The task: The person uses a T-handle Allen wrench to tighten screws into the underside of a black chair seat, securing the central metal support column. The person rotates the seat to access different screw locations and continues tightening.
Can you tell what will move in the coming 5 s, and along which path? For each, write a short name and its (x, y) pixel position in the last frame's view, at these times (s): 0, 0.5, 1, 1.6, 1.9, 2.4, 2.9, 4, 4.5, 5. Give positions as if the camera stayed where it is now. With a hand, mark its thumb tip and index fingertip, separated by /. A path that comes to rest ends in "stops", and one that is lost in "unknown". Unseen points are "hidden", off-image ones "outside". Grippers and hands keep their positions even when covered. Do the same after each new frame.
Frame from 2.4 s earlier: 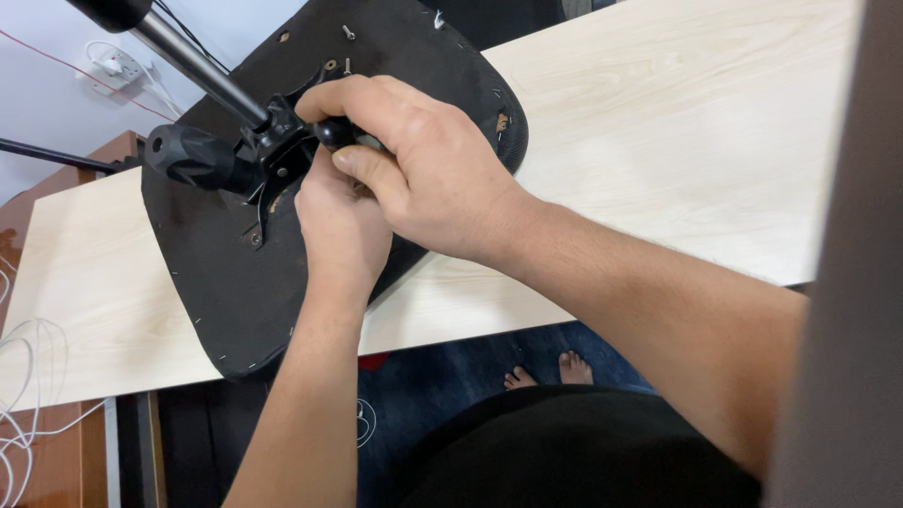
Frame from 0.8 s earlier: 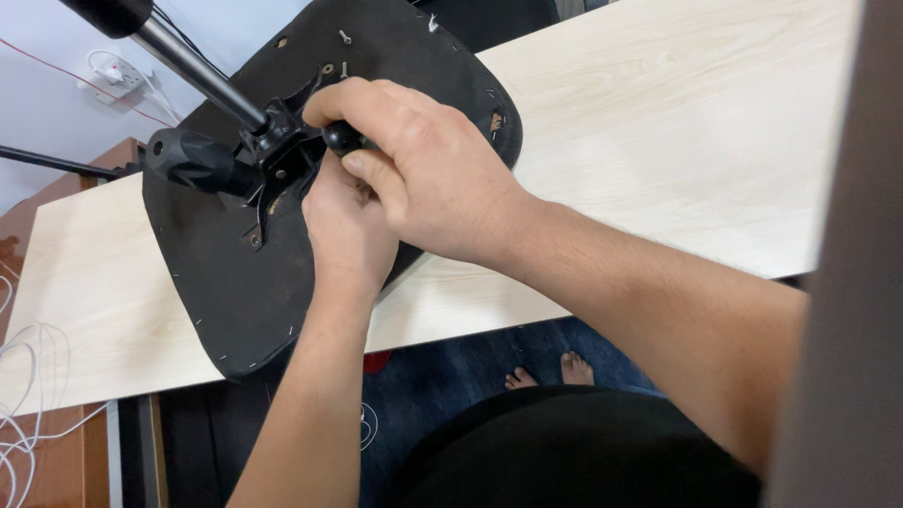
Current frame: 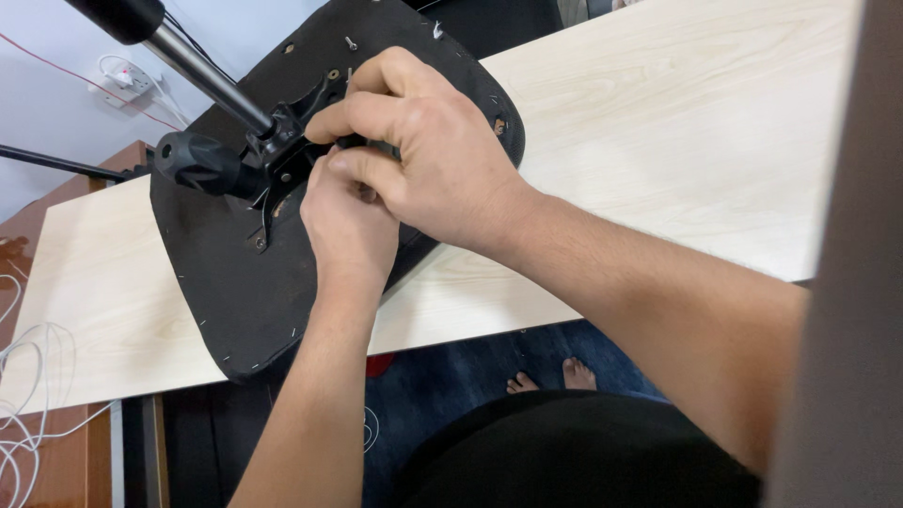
left hand: (389, 162)/(368, 156) (394, 165)/(358, 132) (395, 159)/(368, 144) (398, 156)/(370, 134) (404, 154)/(372, 136) (396, 158)/(368, 141) (396, 156)/(368, 137) (403, 155)/(373, 132) (402, 165)/(378, 136) (400, 162)/(379, 141)
right hand: (340, 161)/(322, 137) (336, 163)/(315, 133) (345, 157)/(312, 126) (336, 158)/(310, 119) (340, 156)/(310, 136) (332, 171)/(308, 147) (333, 167)/(304, 133) (345, 168)/(325, 138) (346, 169)/(330, 129) (348, 173)/(334, 144)

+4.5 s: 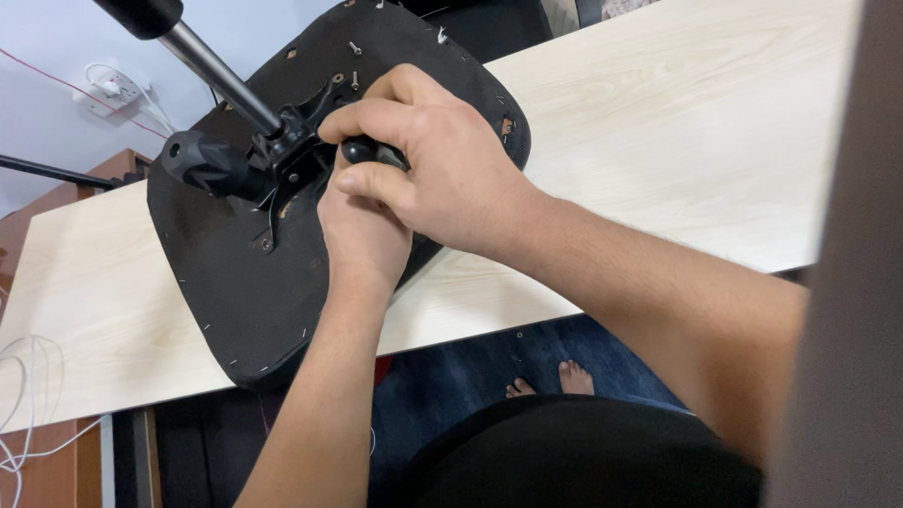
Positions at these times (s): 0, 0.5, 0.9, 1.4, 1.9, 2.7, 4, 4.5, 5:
black-handled wrench tool: (368, 152) (374, 159) (371, 150) (369, 157) (356, 153) (351, 187) (377, 122) (382, 128) (376, 135)
left hand: (406, 170)/(382, 142) (404, 167)/(383, 146) (405, 163)/(384, 138) (408, 166)/(384, 149) (413, 165)/(383, 158) (421, 174)/(381, 181) (374, 238)/(362, 202) (335, 402)/(328, 336) (347, 365)/(321, 301)
right hand: (353, 173)/(337, 134) (355, 177)/(342, 149) (364, 167)/(344, 127) (362, 173)/(338, 138) (390, 167)/(356, 123) (717, 15)/(703, 2) (375, 148)/(347, 113) (375, 153)/(356, 117) (376, 154)/(357, 120)

